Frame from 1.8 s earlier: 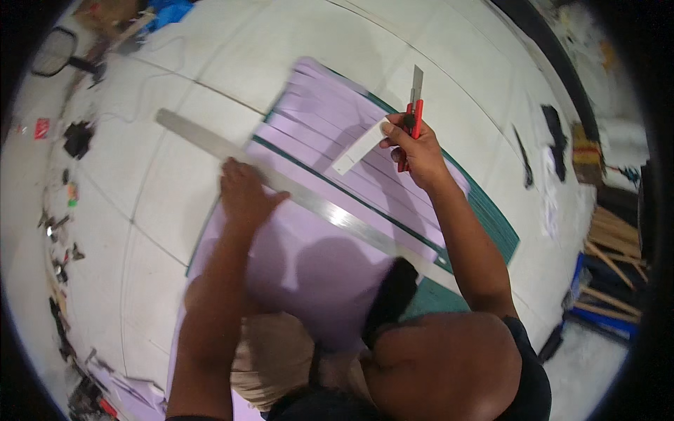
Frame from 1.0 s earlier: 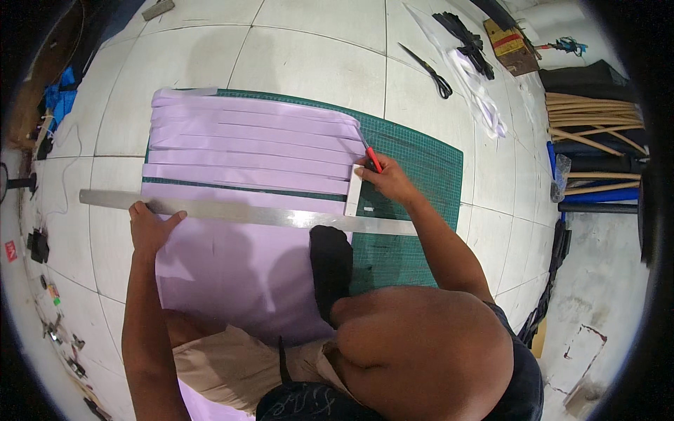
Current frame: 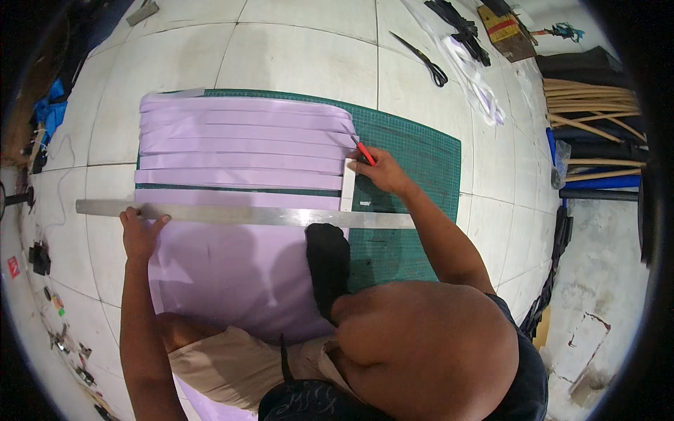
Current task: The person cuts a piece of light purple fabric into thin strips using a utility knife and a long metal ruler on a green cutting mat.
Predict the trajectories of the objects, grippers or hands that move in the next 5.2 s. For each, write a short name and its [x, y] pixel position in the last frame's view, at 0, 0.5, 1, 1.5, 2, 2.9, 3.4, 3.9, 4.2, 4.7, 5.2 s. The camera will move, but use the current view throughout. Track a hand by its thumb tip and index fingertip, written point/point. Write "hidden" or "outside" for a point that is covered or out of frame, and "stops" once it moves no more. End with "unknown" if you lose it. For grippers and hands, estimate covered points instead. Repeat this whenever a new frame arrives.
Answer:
red utility knife: [365, 153] [366, 153] [416, 138] [293, 142] [173, 200] [169, 204] [309, 208] [396, 215] [347, 183] [159, 201] [156, 204]
long metal ruler: [235, 215] [234, 215] [245, 215] [216, 214] [176, 211] [174, 213] [206, 210] [220, 214] [210, 216] [166, 215] [168, 215]
small white rectangular spacer: [349, 185] [348, 185] [391, 165] [386, 161] stops
left hand: [165, 220]/[138, 212] [164, 221]/[137, 212] [154, 216]/[134, 204] [160, 219]/[126, 203] [167, 221]/[128, 204] [167, 221]/[145, 192] [163, 218]/[143, 190] [158, 220]/[140, 190] [158, 224]/[128, 195] [167, 221]/[127, 194] [165, 222]/[143, 192]
right hand: [350, 166]/[350, 157] [351, 166]/[352, 159] [400, 144]/[402, 146] [299, 161]/[298, 144] [189, 206]/[191, 199] [186, 212]/[186, 202] [328, 216]/[324, 206] [412, 223]/[409, 211] [363, 196]/[363, 184] [174, 208]/[176, 199] [174, 208]/[173, 200]

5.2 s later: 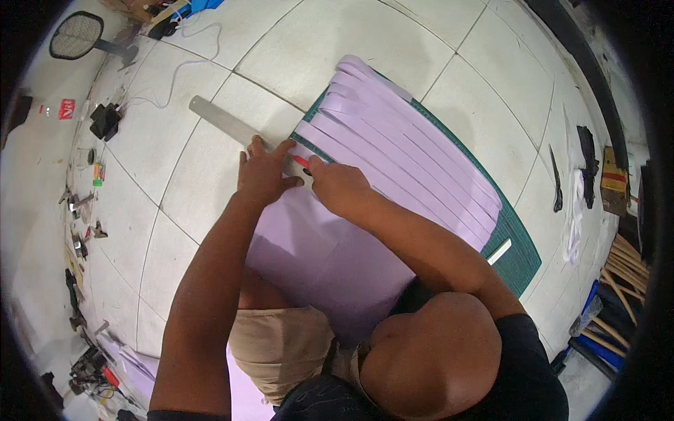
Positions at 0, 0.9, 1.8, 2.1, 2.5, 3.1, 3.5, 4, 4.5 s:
red utility knife: [301, 162] [474, 291] [307, 162] [304, 164] [319, 173] [459, 281] [477, 289] [364, 195] [309, 168]
long metal ruler: [303, 179] [347, 205] [307, 179] [306, 181] [318, 185] [349, 208] [349, 205] [328, 190] [309, 183]
left hand: [296, 184]/[289, 140] [287, 177]/[283, 134] [299, 183]/[276, 130] [299, 183]/[284, 132] [299, 182]/[292, 139] [288, 176]/[285, 136] [289, 177]/[286, 135] [296, 182]/[276, 134] [298, 183]/[280, 132]
right hand: [320, 180]/[320, 170] [485, 302]/[487, 294] [324, 183]/[326, 173] [321, 182]/[324, 171] [340, 191]/[340, 182] [471, 295]/[470, 286] [487, 300]/[489, 293] [379, 215]/[383, 205] [323, 186]/[327, 177]

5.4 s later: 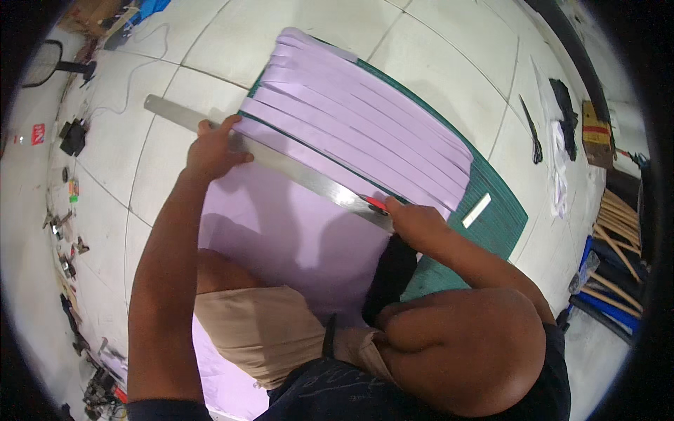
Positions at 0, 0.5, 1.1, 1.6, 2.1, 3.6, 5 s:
red utility knife: [377, 204] [459, 254] [312, 180] [260, 148] [251, 142] [353, 203] [429, 241]
long metal ruler: [297, 172] [300, 180] [288, 176] [273, 174] [270, 171] [296, 181] [296, 181]
light purple fabric strip: [332, 172] [332, 172] [315, 167] [340, 173] [333, 168] [331, 177] [333, 175]
left hand: [245, 160]/[235, 118] [243, 158]/[227, 117] [227, 147]/[234, 122] [217, 141]/[244, 123] [220, 137]/[244, 122] [243, 123]/[232, 123] [234, 118]/[227, 116]
right hand: [396, 219]/[393, 209] [475, 263]/[475, 258] [325, 196]/[333, 185] [277, 162]/[280, 155] [273, 156]/[273, 150] [365, 221]/[372, 212] [443, 254]/[443, 245]

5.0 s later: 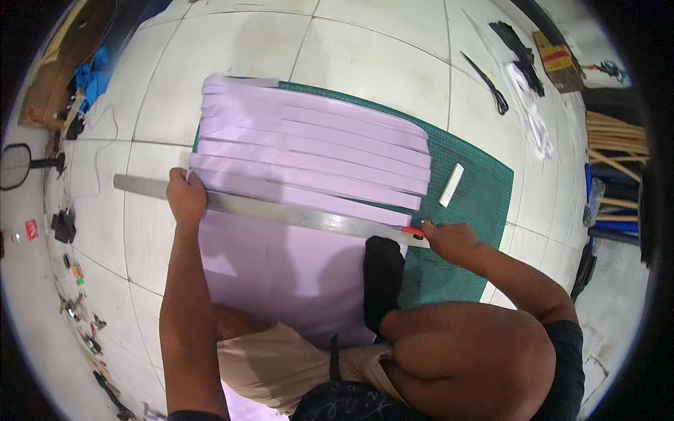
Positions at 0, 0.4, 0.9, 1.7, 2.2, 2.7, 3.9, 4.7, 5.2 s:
red utility knife: [413, 232] [445, 228] [403, 206] [416, 201] [428, 230] [425, 236] [430, 233] [429, 231] [424, 225]
long metal ruler: [274, 212] [274, 212] [274, 212] [274, 212] [287, 200] [281, 194] [288, 193] [288, 182] [286, 184]
left hand: [191, 175]/[185, 174] [185, 175]/[178, 175] [184, 176]/[180, 170] [194, 178]/[189, 171] [249, 244]/[223, 224] [251, 247]/[229, 228] [248, 228]/[206, 212] [248, 223]/[208, 198] [246, 222]/[207, 200]
right hand: [431, 240]/[429, 231] [456, 237]/[460, 229] [391, 220]/[405, 220] [402, 215]/[413, 213] [417, 251]/[433, 232] [415, 259]/[426, 237] [409, 253]/[428, 240] stops

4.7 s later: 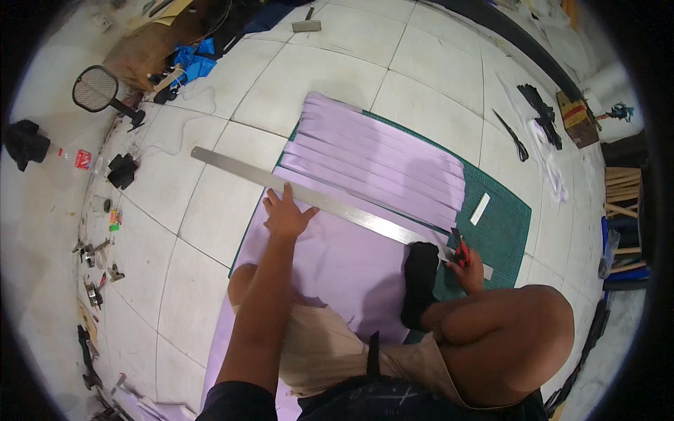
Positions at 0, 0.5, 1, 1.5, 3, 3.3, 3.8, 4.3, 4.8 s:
red utility knife: [461, 249] [457, 246] [460, 248] [487, 229] [458, 212] [460, 214] [460, 216] [471, 207] [340, 129]
long metal ruler: [339, 208] [339, 211] [350, 216] [334, 226] [327, 235] [331, 236] [332, 237] [335, 232] [322, 211]
small white rectangular spacer: [479, 208] [479, 208] [479, 208] [479, 208] [443, 230] [446, 231] [445, 231] [453, 227] [318, 162]
left hand: [317, 211]/[287, 184] [315, 211]/[285, 185] [312, 210]/[281, 184] [303, 212]/[273, 186] [306, 217]/[272, 187] [311, 216]/[275, 187] [311, 217]/[274, 188] [307, 213]/[279, 190] [315, 214]/[280, 193]
right hand: [448, 265]/[462, 255] [445, 267]/[459, 255] [443, 268]/[460, 258] [473, 234]/[481, 233] [448, 222]/[452, 211] [449, 222]/[453, 211] [448, 223]/[452, 212] [458, 215]/[461, 208] [328, 146]/[335, 141]

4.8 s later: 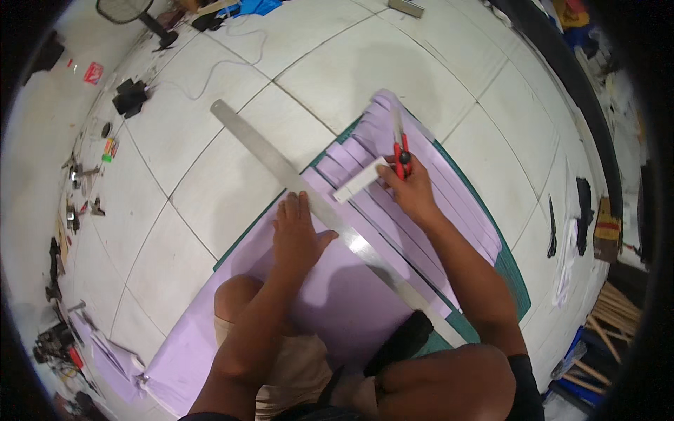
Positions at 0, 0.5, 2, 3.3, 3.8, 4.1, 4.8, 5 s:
red utility knife: [401, 154] [363, 139] [357, 143] [478, 286] [490, 289] [520, 291] [328, 199] [317, 193]
long metal ruler: [339, 226] [333, 217] [332, 222] [361, 252] [358, 251] [350, 247] [321, 214] [315, 209]
small white rectangular spacer: [360, 181] [328, 167] [328, 167] [458, 302] [469, 302] [501, 303] stops
left hand: [332, 235]/[301, 196] [337, 236]/[304, 196] [334, 236]/[302, 197] [316, 225]/[292, 185] [309, 212]/[287, 182] [285, 193]/[272, 162] [303, 212]/[281, 165] [307, 214]/[282, 160]
right hand: [380, 168]/[388, 163] [348, 154]/[358, 149] [345, 156]/[354, 149] [465, 289]/[468, 281] [477, 291]/[479, 285] [504, 287]/[508, 286] [342, 221]/[344, 211] [330, 214]/[332, 205]

